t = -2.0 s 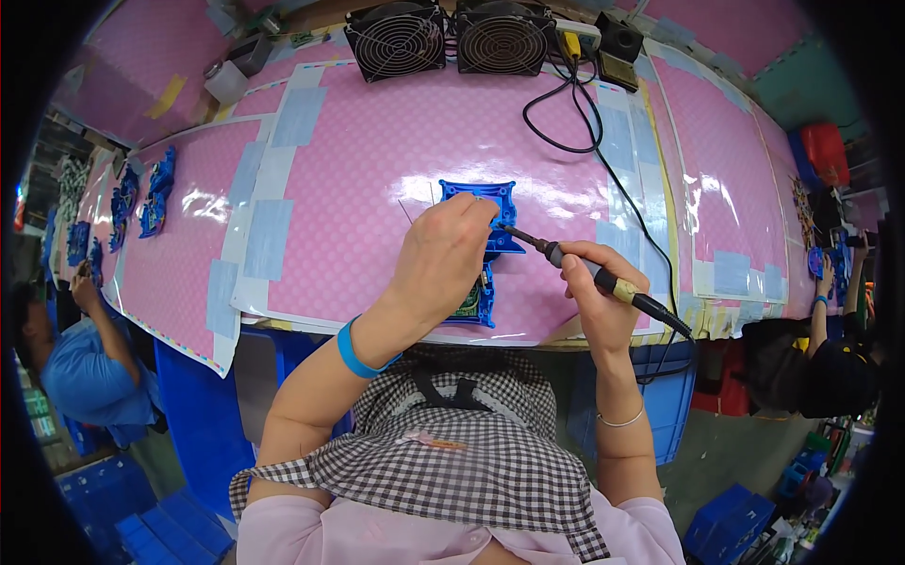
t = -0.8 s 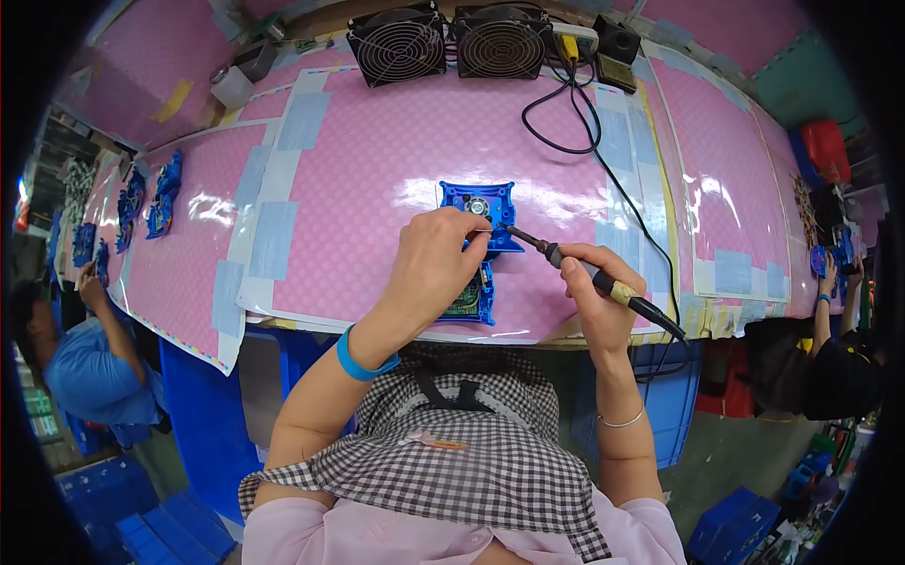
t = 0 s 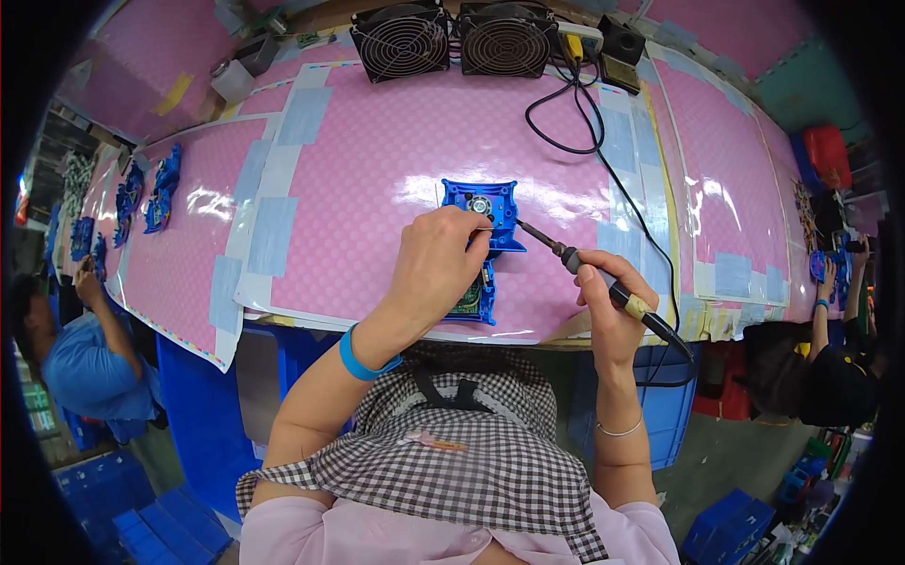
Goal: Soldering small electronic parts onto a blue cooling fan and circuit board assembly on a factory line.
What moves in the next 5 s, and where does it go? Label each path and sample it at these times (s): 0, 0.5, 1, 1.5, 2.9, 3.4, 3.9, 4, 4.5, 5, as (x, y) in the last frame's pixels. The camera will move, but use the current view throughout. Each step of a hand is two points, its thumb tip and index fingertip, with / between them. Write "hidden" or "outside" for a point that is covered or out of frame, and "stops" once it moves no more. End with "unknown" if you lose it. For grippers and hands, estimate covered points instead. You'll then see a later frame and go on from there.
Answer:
soldering iron: (597, 275) (625, 274) (627, 276) (593, 281) (578, 274) (569, 278) (638, 243) (645, 242) (737, 311) (784, 246)
blue housing half with round speaker: (481, 213) (481, 213) (481, 213) (481, 213) (481, 213) (481, 213) (481, 215) (475, 219) (152, 179) (152, 179)
blue housing half with circuit board: (462, 294) (462, 294) (462, 294) (462, 294) (462, 294) (462, 294) (443, 268) (395, 261) (139, 223) (139, 223)
blue housing half with circuit board: hidden hidden hidden hidden hidden (774, 242) (774, 242) (774, 242) (774, 242) (764, 226)
left hand: (484, 235)/(482, 223) (482, 234)/(482, 228) (409, 217)/(408, 211) (426, 225)/(418, 230) (466, 227)/(462, 219) (470, 226)/(465, 221) (502, 273)/(484, 269) (465, 258)/(457, 254) (268, 169)/(268, 170) (385, 231)/(394, 252)
right hand: (584, 268)/(582, 253) (616, 284)/(624, 261) (615, 287)/(625, 262) (582, 283)/(587, 261) (565, 269)/(567, 251) (558, 272)/(558, 253) (633, 250)/(633, 225) (644, 251)/(644, 226) (728, 313)/(730, 293) (762, 213)/(787, 229)

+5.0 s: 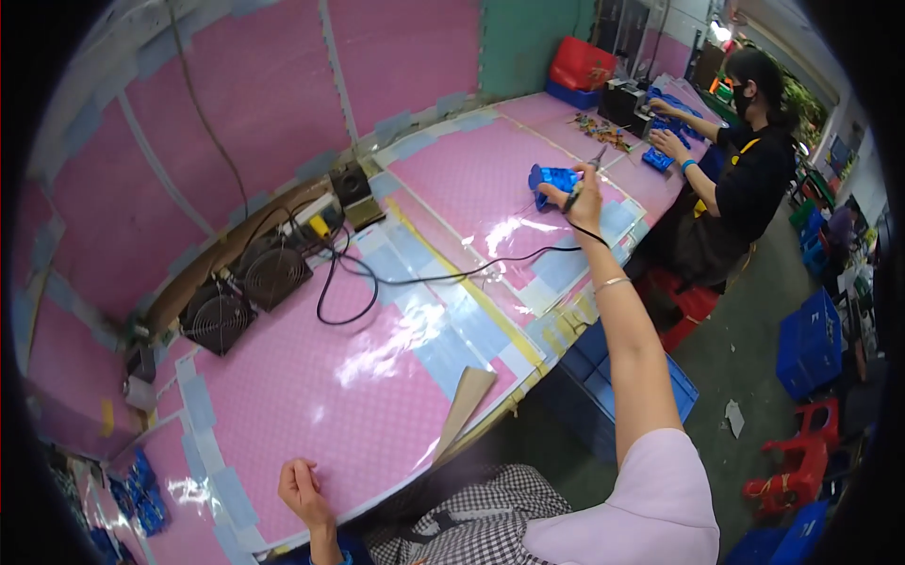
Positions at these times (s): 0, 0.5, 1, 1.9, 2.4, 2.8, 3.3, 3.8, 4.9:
soldering iron: (583, 186) (407, 337) (399, 342) (378, 464) (357, 378) (388, 408) (409, 417) stops
blue housing half with round speaker: (554, 182) (380, 352) (302, 429) (299, 396) (313, 393) (323, 416) stops
blue housing half with circuit board: (552, 196) (384, 370) (389, 419) (341, 462) (348, 461) (346, 471) stops
left hand: (294, 460)/(311, 469) (272, 478)/(281, 484) (324, 450)/(305, 443) (237, 437)/(251, 442) (350, 477)/(343, 485) (311, 477)/(313, 486) (306, 448)/(307, 431) (283, 458)/(274, 450) (315, 435)/(313, 429)
right hand: (542, 188)/(573, 172) (386, 385)/(396, 342) (373, 375)/(390, 361) (370, 484)/(379, 477) (357, 393)/(348, 390) (376, 433)/(378, 421) (395, 424)/(386, 413) (397, 420)/(388, 410) (391, 415)/(384, 405)

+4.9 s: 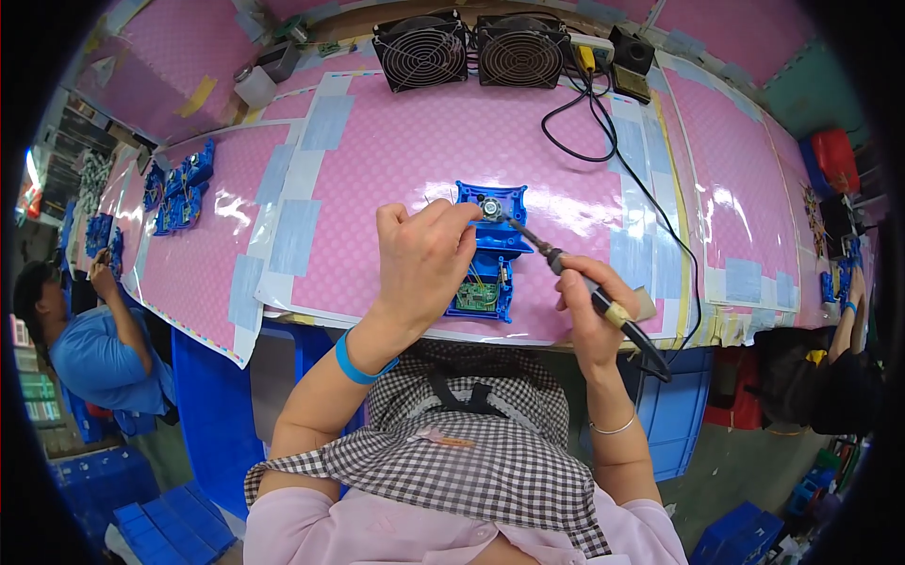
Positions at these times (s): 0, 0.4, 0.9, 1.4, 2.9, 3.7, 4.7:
soldering iron: (581, 281) (586, 277) (587, 277) (597, 276) (597, 279) (607, 274) (582, 278)
left hand: (470, 228)/(476, 221) (490, 222)/(501, 217) (498, 224)/(505, 215) (417, 220)/(412, 211) (491, 233)/(492, 229) (486, 227)/(487, 220) (465, 221)/(461, 215)
right hand: (566, 271)/(564, 256) (570, 264)/(568, 251) (570, 264)/(566, 251) (578, 264)/(575, 250) (581, 269)/(579, 253) (591, 269)/(598, 248) (565, 270)/(566, 252)

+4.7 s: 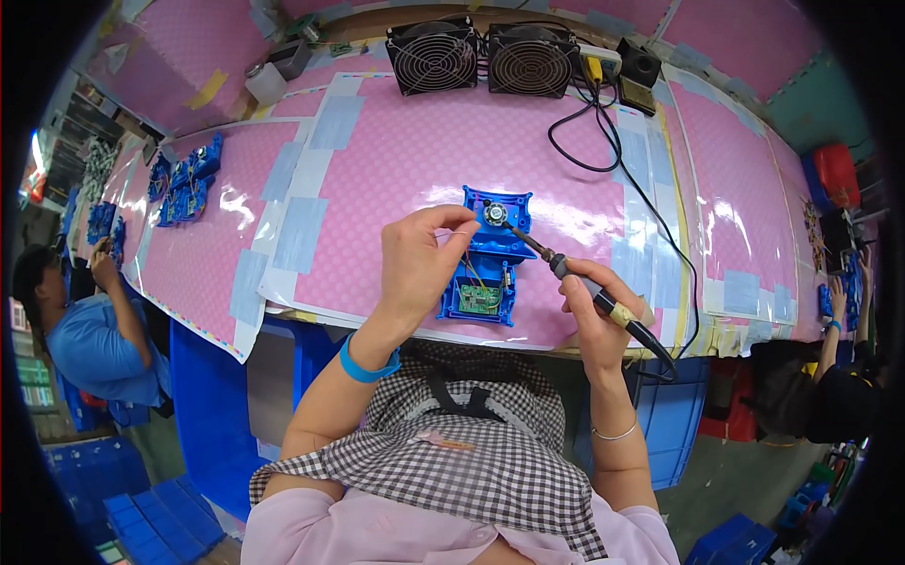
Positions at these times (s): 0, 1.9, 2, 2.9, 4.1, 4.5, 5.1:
soldering iron: (584, 285) (627, 288) (624, 289) (607, 288) (544, 298) (607, 246) (694, 137)
left hand: (472, 226)/(468, 219) (395, 248)/(390, 237) (402, 244)/(396, 234) (408, 233)/(401, 227) (485, 279)/(501, 298) (536, 267)/(561, 258) (524, 272)/(493, 254)
right hand: (568, 277)/(570, 259) (631, 289)/(618, 276) (624, 291)/(613, 278) (604, 290)/(594, 279) (503, 304)/(509, 284) (587, 247)/(585, 242) (688, 104)/(683, 104)

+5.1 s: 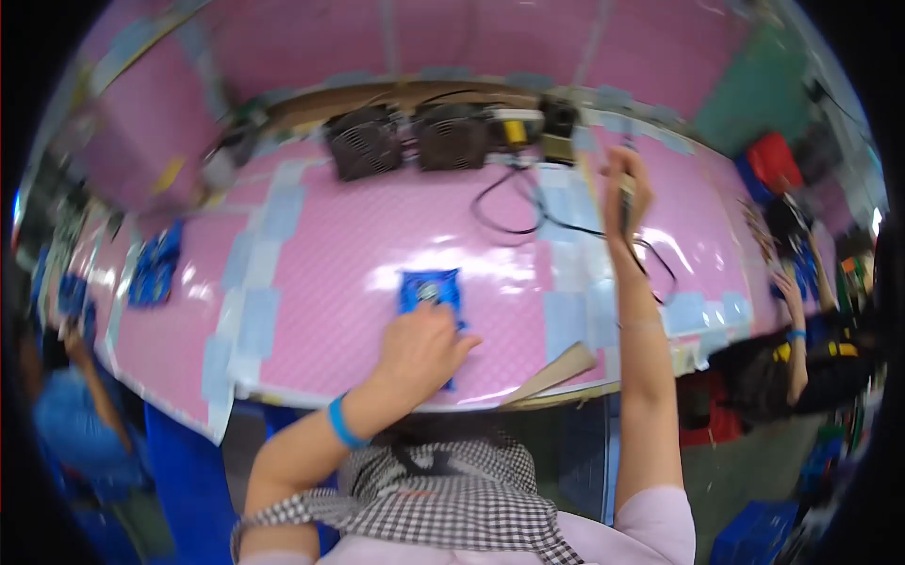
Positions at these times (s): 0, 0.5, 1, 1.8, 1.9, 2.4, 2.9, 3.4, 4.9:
soldering iron: (626, 184) (605, 349) (617, 366) (668, 349) (703, 330) (722, 254) (566, 225) (515, 272) (536, 311)
blue housing half with round speaker: (430, 295) (243, 245) (203, 229) stops
blue housing half with circuit board: (428, 356) (205, 289) (173, 283) stops
blue housing half with round speaker: hidden hidden hidden (768, 296) (768, 296) (722, 254) (643, 261) (470, 279) (488, 302)
blue housing half with circuit board: hidden hidden hidden (757, 301) (757, 301) (715, 248) (678, 277) (577, 341) (564, 335)
left hand: (475, 337)/(445, 324) (248, 263)/(242, 260) (348, 244)/(350, 260) unknown
right hand: (618, 154)/(614, 154) (601, 349)/(586, 347) (592, 355)/(604, 340) (647, 340)/(667, 330) (679, 310)/(713, 303) (704, 245)/(716, 245) (509, 241)/(529, 230) (498, 271)/(511, 275) (494, 326)/(525, 321)

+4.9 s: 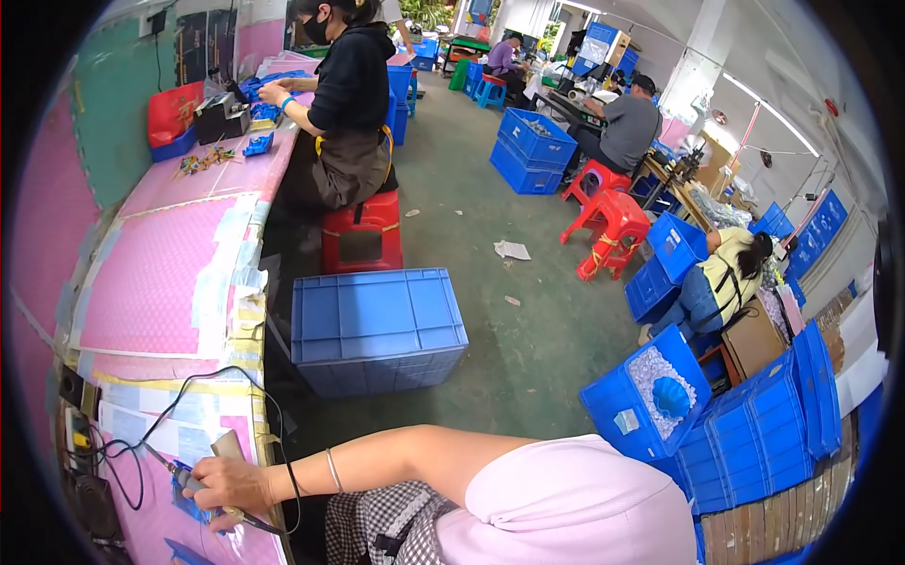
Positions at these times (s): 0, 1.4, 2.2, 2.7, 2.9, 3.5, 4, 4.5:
soldering iron: (201, 492) (210, 495) (201, 496) (204, 497) (211, 507) (215, 465) outside (216, 300)
blue housing half with round speaker: (187, 554) (192, 562) (186, 555) (183, 551) outside outside (186, 564) (186, 564)
blue housing half with circuit board: (195, 493) (190, 490) (189, 490) (193, 492) (192, 502) (191, 495) outside outside
left hand: (176, 560)/(173, 563) (178, 559)/(175, 560) outside outside outside outside outside outside
right hand: (221, 531)/(211, 502) (223, 531)/(218, 510) (221, 535)/(219, 509) (225, 539)/(220, 511) (231, 540)/(223, 517) (224, 484)/(207, 477) outside (181, 314)/(205, 317)

